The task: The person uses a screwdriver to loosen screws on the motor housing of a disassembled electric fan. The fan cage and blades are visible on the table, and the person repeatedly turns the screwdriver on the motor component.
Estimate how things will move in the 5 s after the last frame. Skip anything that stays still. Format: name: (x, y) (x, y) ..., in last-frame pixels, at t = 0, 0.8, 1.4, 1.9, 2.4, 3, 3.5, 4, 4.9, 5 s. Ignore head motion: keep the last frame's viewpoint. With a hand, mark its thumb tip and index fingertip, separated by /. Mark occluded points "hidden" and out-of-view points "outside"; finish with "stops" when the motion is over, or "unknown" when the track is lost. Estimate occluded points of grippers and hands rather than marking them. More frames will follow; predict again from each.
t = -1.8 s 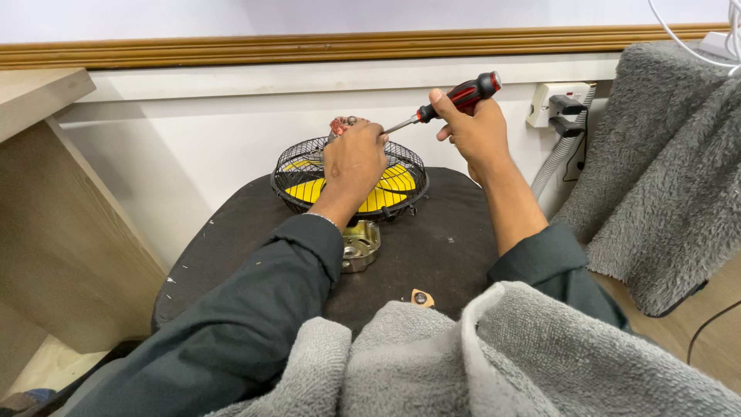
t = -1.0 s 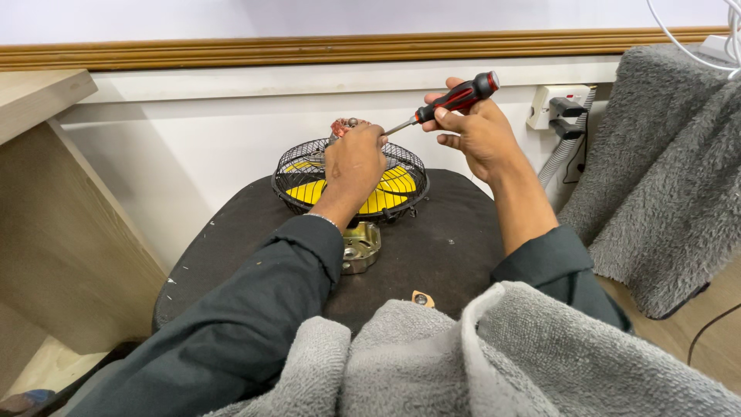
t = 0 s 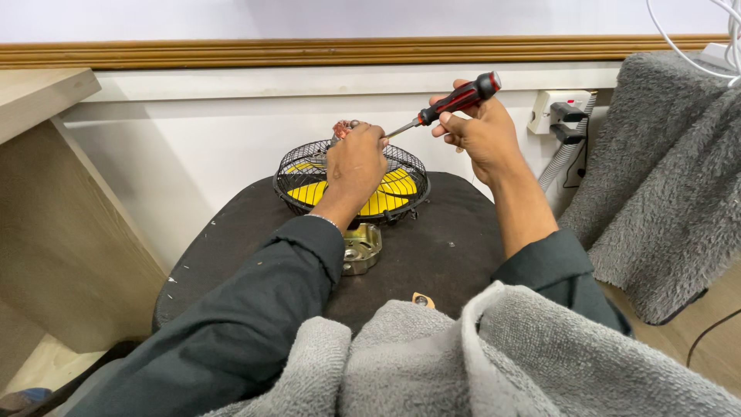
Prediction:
right hand: (444, 111)/(457, 84) (443, 110)/(455, 89) (438, 108)/(451, 96) (440, 106)/(454, 105) (434, 99)/(444, 104) (443, 113)/(453, 96) (442, 113)/(454, 95) (444, 109)/(454, 95) (445, 107)/(453, 90) (445, 106)/(456, 87)

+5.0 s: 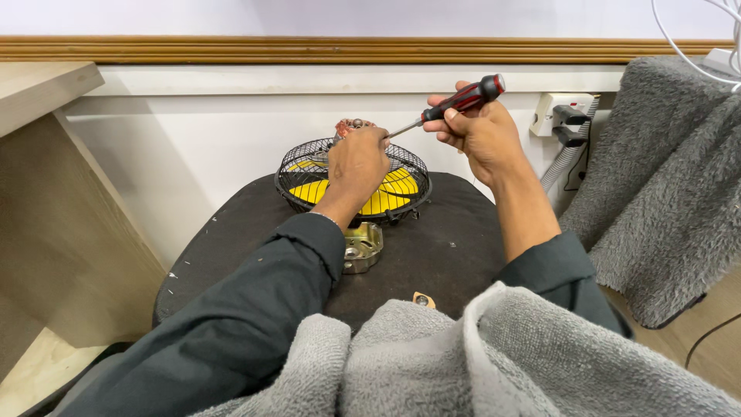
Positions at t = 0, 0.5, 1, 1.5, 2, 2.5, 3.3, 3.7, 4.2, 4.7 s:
red and black screwdriver: (443, 110) (443, 111) (444, 114) (445, 113) (445, 113) (449, 113) (447, 126) (447, 138) (435, 140) (439, 137)
left hand: (385, 140)/(385, 141) (376, 146)/(383, 137) (374, 145)/(384, 137) (373, 147)/(384, 135) (377, 141)/(384, 138) (379, 144)/(376, 143) (361, 157)/(365, 151) (352, 164)/(326, 144) (350, 162)/(332, 142) (328, 156)/(331, 150)
right hand: (449, 106)/(460, 87) (443, 104)/(450, 90) (436, 107)/(449, 104) (444, 108)/(451, 100) (443, 105)/(454, 94) (459, 92)/(458, 94) (459, 101)/(451, 116) (464, 110)/(456, 127) (448, 115)/(446, 135) (450, 113)/(450, 129)

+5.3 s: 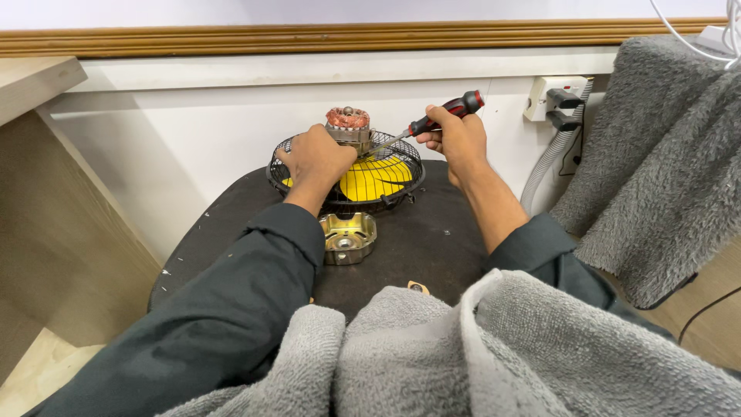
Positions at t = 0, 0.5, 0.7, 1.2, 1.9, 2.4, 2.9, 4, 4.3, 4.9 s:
red and black screwdriver: (426, 124) (426, 122) (422, 115) (425, 117) (420, 112) (420, 107) (423, 111) (422, 116) (423, 115) (426, 122)
left hand: (344, 157)/(330, 146) (368, 146)/(378, 134) (376, 148)/(382, 139) (376, 144)/(387, 137) (367, 142)/(375, 143) (372, 146)/(381, 137) (371, 146)/(379, 135) (385, 146)/(384, 139) stops
right hand: (432, 108)/(429, 118) (426, 117)/(425, 109) (411, 104)/(420, 115) (418, 102)/(431, 109) (422, 102)/(436, 97) (417, 78)/(425, 96) (418, 102)/(430, 107) (418, 104)/(427, 111) (422, 103)/(431, 107) (424, 107)/(431, 121)

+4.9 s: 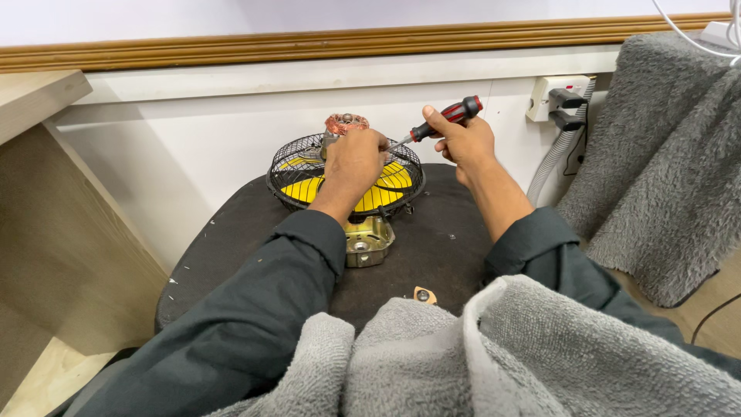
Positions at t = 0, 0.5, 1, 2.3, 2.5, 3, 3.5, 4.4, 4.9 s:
right hand: (427, 112)/(435, 126) (431, 102)/(445, 115) (424, 112)/(438, 112) (428, 111)/(431, 108) (423, 110)/(430, 110) (420, 111)/(431, 113) (416, 113)/(430, 116) (424, 114)/(429, 103) (420, 113)/(430, 111)

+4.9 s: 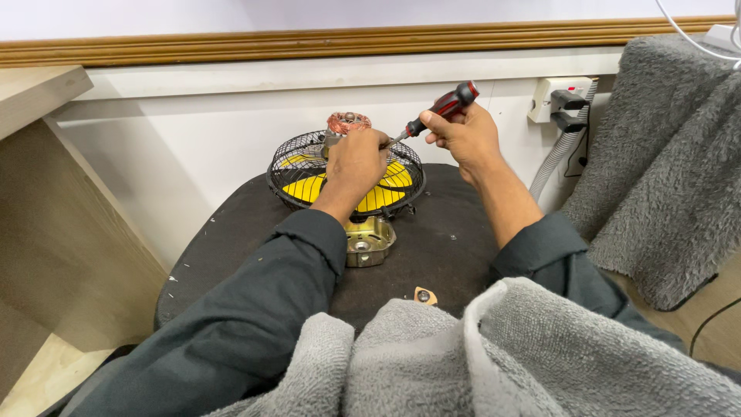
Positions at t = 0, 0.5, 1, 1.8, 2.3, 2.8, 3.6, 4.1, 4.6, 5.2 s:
right hand: (423, 112)/(433, 111) (420, 115)/(432, 114) (420, 112)/(436, 111) (430, 120)/(437, 96) (424, 117)/(433, 98) (412, 113)/(426, 125) (423, 127)/(427, 110) (421, 119)/(427, 105) (415, 118)/(425, 116) (414, 119)/(426, 125)

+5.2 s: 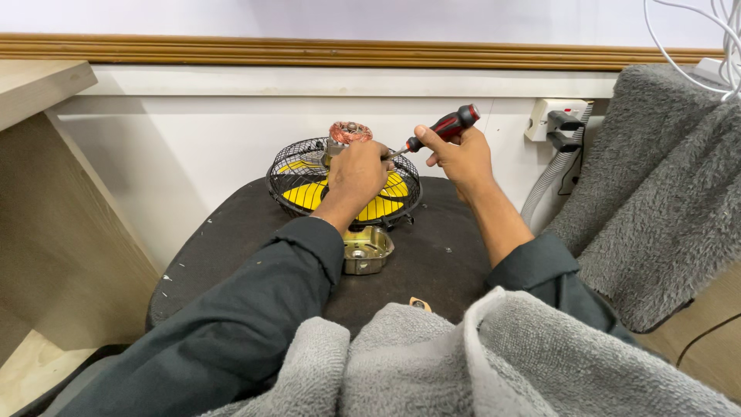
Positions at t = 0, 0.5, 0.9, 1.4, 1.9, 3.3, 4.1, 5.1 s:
right hand: (419, 131)/(429, 137) (416, 134)/(425, 139) (422, 131)/(432, 130) (427, 133)/(432, 120) (429, 135)/(433, 117) (427, 132)/(434, 127) (425, 132)/(432, 127) (426, 138)/(433, 121)

